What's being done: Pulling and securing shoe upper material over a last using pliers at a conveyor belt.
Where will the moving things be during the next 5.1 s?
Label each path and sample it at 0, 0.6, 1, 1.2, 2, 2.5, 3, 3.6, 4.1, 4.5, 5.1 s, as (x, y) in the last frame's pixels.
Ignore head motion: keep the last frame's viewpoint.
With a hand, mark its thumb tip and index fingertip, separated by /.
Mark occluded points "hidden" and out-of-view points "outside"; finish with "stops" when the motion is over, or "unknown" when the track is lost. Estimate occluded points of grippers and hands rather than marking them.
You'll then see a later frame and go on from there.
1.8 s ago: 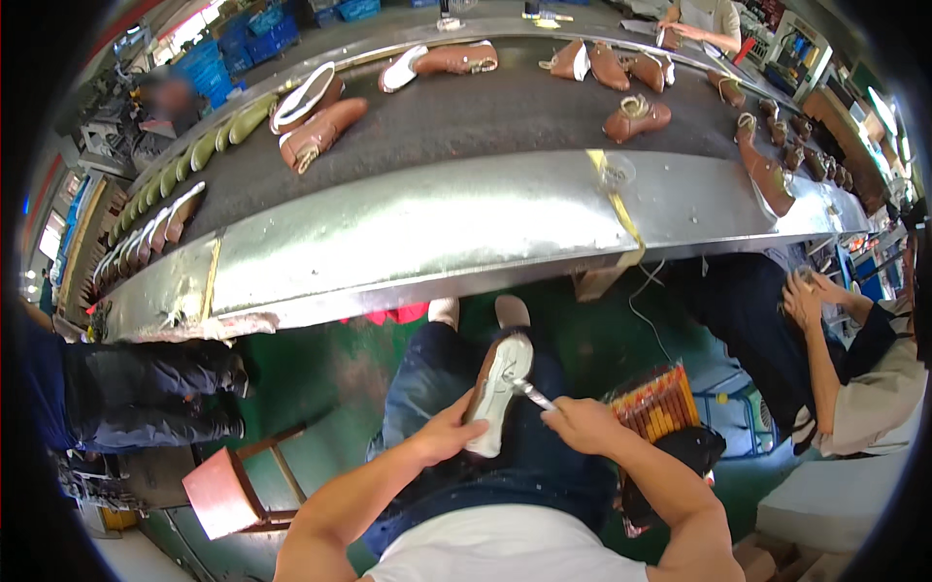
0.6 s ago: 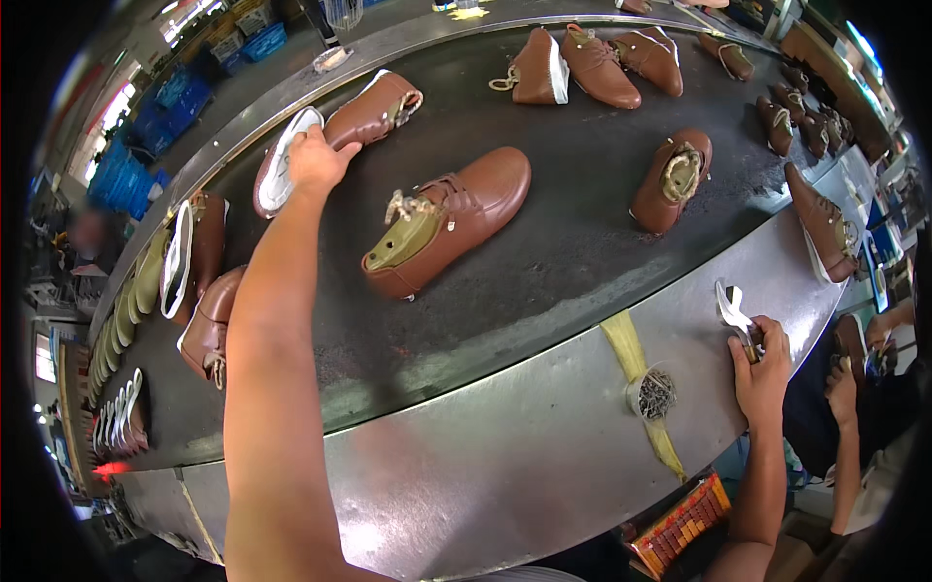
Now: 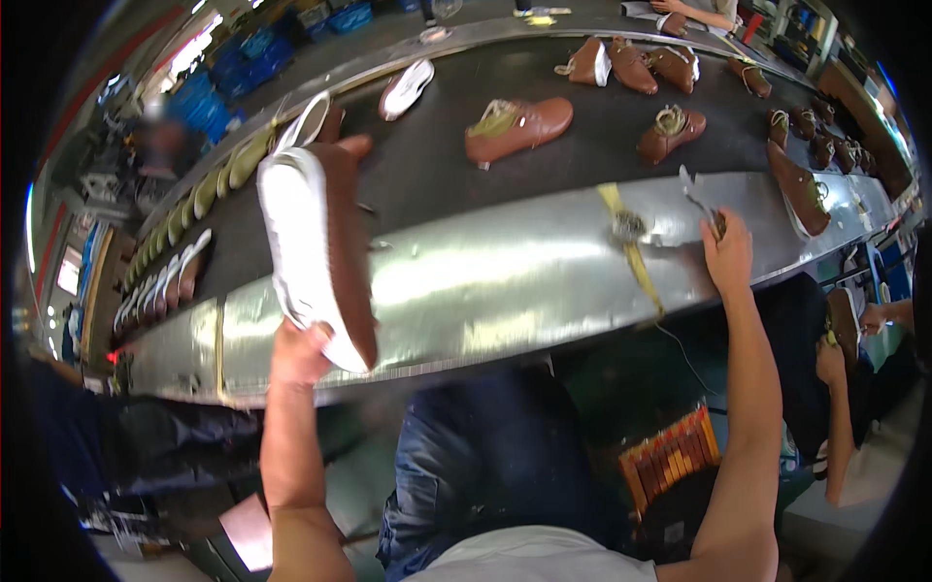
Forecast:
metal lasting pliers: (702, 204) (591, 424) (533, 475) (522, 472) (509, 449) (506, 421) (523, 386) (577, 429) (585, 467) (540, 486) (532, 467)
brown leather shoe on last: (320, 250) (517, 465) (488, 474) (482, 474) (481, 469) (487, 468) (503, 461) (504, 455) (499, 466) (518, 460) (523, 457)
left hand: (321, 327)/(334, 276) (549, 427)/(533, 392) (480, 452)/(473, 409) (467, 451)/(461, 412) (465, 436)/(463, 405) (476, 437)/(473, 405) (496, 428)/(501, 395) (497, 432)/(497, 424) (484, 480)/(502, 448) (505, 507)/(502, 454) (494, 477)/(508, 449)
right hand: (704, 221)/(719, 207) (584, 457)/(587, 448) (534, 503)/(529, 494) (524, 495)/(517, 489) (524, 471)/(529, 459) (512, 454)/(520, 453) (515, 410)/(509, 398) (574, 448)/(554, 443) (596, 461)/(571, 483) (569, 498)/(555, 473) (571, 483)/(569, 468)

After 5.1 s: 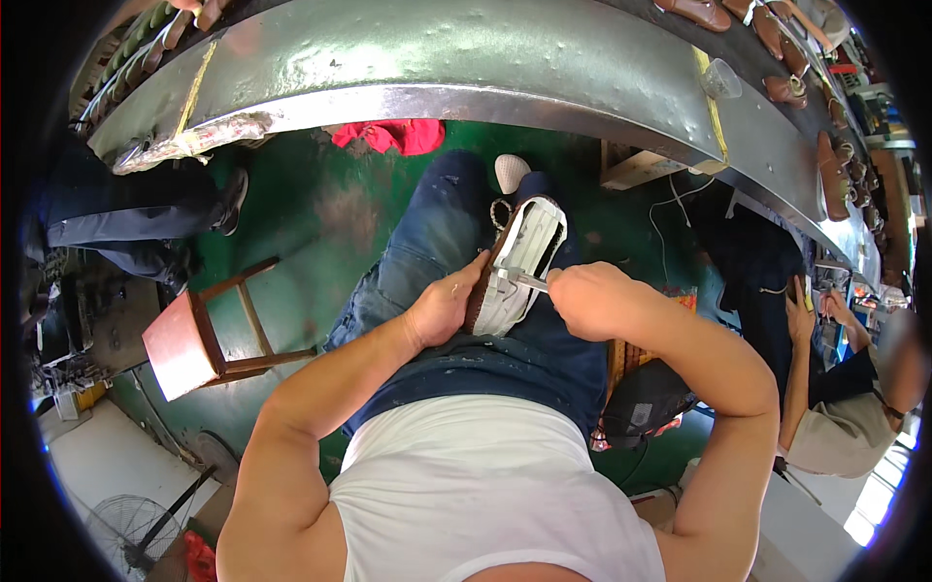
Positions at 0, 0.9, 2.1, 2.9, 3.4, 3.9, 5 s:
metal lasting pliers: (527, 279) (566, 236) (566, 282) (535, 255) (527, 277) (579, 252) (535, 309)
left hand: (484, 277)/(497, 257) (503, 274)/(514, 235) (499, 264)/(497, 234) (495, 232)/(514, 231) (515, 237)/(510, 225) (519, 242)/(509, 233) (525, 253)/(514, 238)
right hand: (567, 311)/(567, 293) (560, 271)/(571, 278) (569, 321)/(567, 313) (554, 286)/(569, 285) (520, 300)/(525, 313) (581, 269)/(577, 286) (548, 326)/(556, 318)

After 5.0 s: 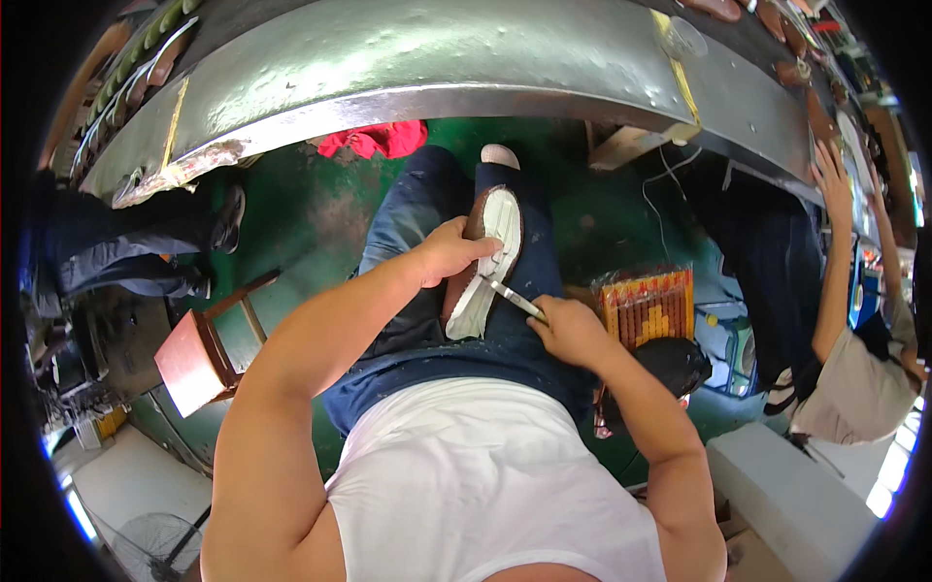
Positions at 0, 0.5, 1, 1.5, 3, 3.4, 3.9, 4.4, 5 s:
metal lasting pliers: (515, 298) (493, 313) (538, 310) (582, 256) (523, 259) (520, 269) (555, 181) (500, 264) (506, 250)
brown leather shoe on last: (482, 263) (485, 264) (493, 267) (465, 213) outside stops
brown leather shoe on last: hidden hidden outside outside (315, 6) (446, 258) (463, 272) (458, 263) (463, 263)
left hand: (499, 243)/(490, 229) (495, 268)/(479, 223) (489, 301)/(458, 254) (444, 267)/(455, 200) (207, 8)/outside (448, 222)/(441, 179) (470, 244)/(477, 195) (451, 217)/(457, 183) (459, 214)/(460, 177)
right hand: (530, 314)/(538, 306) (527, 335)/(531, 323) (545, 336)/(563, 350) (578, 273)/(568, 281) (531, 262)/(515, 285) (526, 312)/(523, 294) (532, 227)/(515, 232) (497, 303)/(499, 304) (508, 277)/(503, 287)

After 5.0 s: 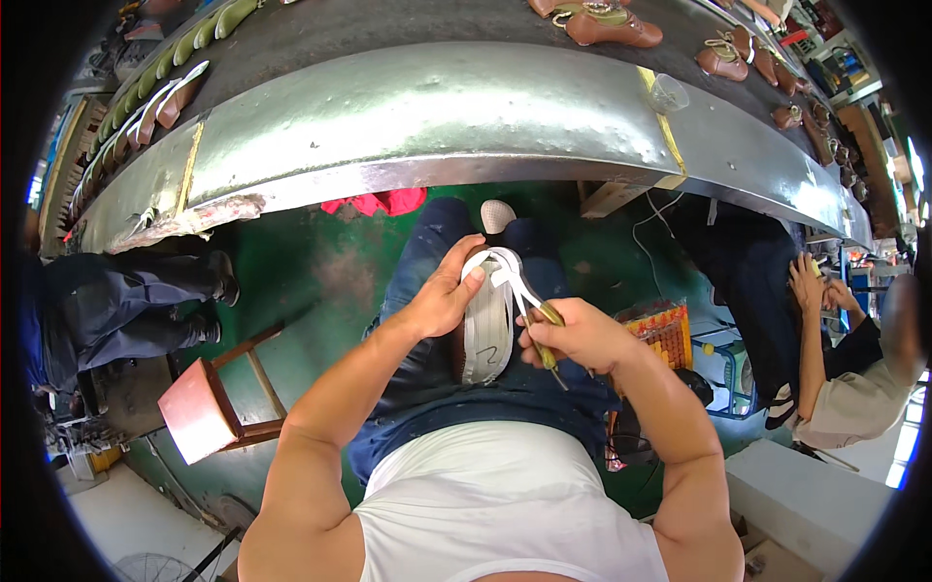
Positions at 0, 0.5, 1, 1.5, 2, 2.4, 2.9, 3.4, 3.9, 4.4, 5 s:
metal lasting pliers: (527, 303) (510, 281) (542, 298) (536, 282) (542, 262) (532, 239) (544, 222) (530, 292) (548, 345) (513, 349) (551, 322)
brown leather shoe on last: (485, 316) (485, 309) (500, 314) (500, 311) (505, 315) (504, 314) (512, 317) (488, 315) (506, 312) stops
left hand: (482, 271)/(480, 235) (471, 260)/(482, 231) (499, 261)/(503, 236) (501, 259)/(510, 238) (512, 255)/(516, 237) (515, 257)/(519, 241) (517, 279)/(530, 249) (471, 318)/(469, 282) (491, 361)/(482, 295) (467, 300)/(477, 291) (495, 330)/(503, 293)
right hand: (530, 327)/(526, 337) (515, 305)/(520, 294) (542, 323)/(548, 328) (535, 305)/(543, 312) (519, 302)/(546, 278) (540, 274)/(545, 251) (528, 254)/(546, 241) (510, 333)/(522, 314) (563, 362)/(564, 339) (532, 372)/(538, 363) (563, 344)/(573, 340)

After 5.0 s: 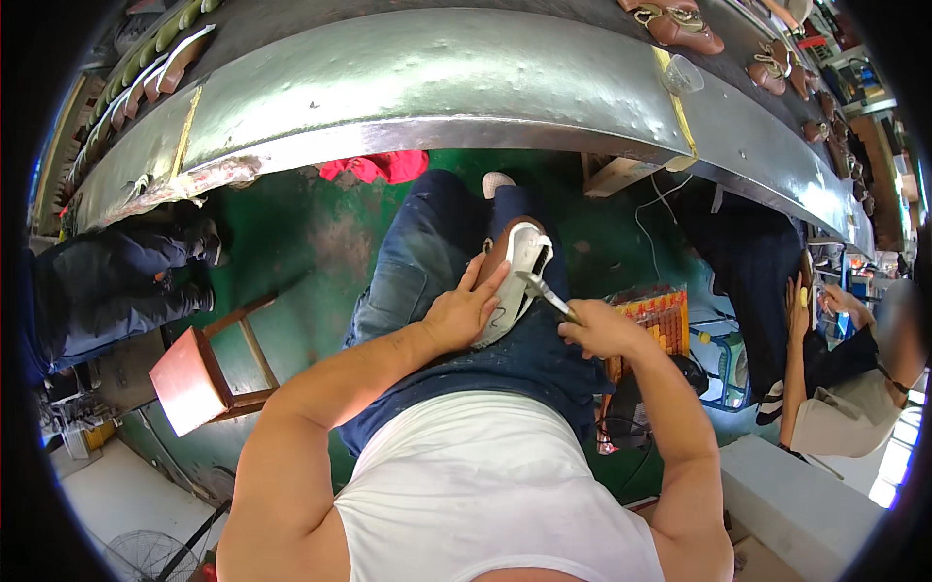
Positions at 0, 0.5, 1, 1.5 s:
metal lasting pliers: (550, 297) (545, 271) (602, 281) (533, 302)
brown leather shoe on last: (510, 282) (503, 278) (513, 246) (506, 288)
left hand: (492, 302)/(502, 264) (489, 338)/(471, 258) (538, 204)/(526, 171) (481, 278)/(482, 276)
right hand: (562, 320)/(571, 317) (550, 299)/(564, 301) (586, 319)/(587, 296) (548, 332)/(548, 306)

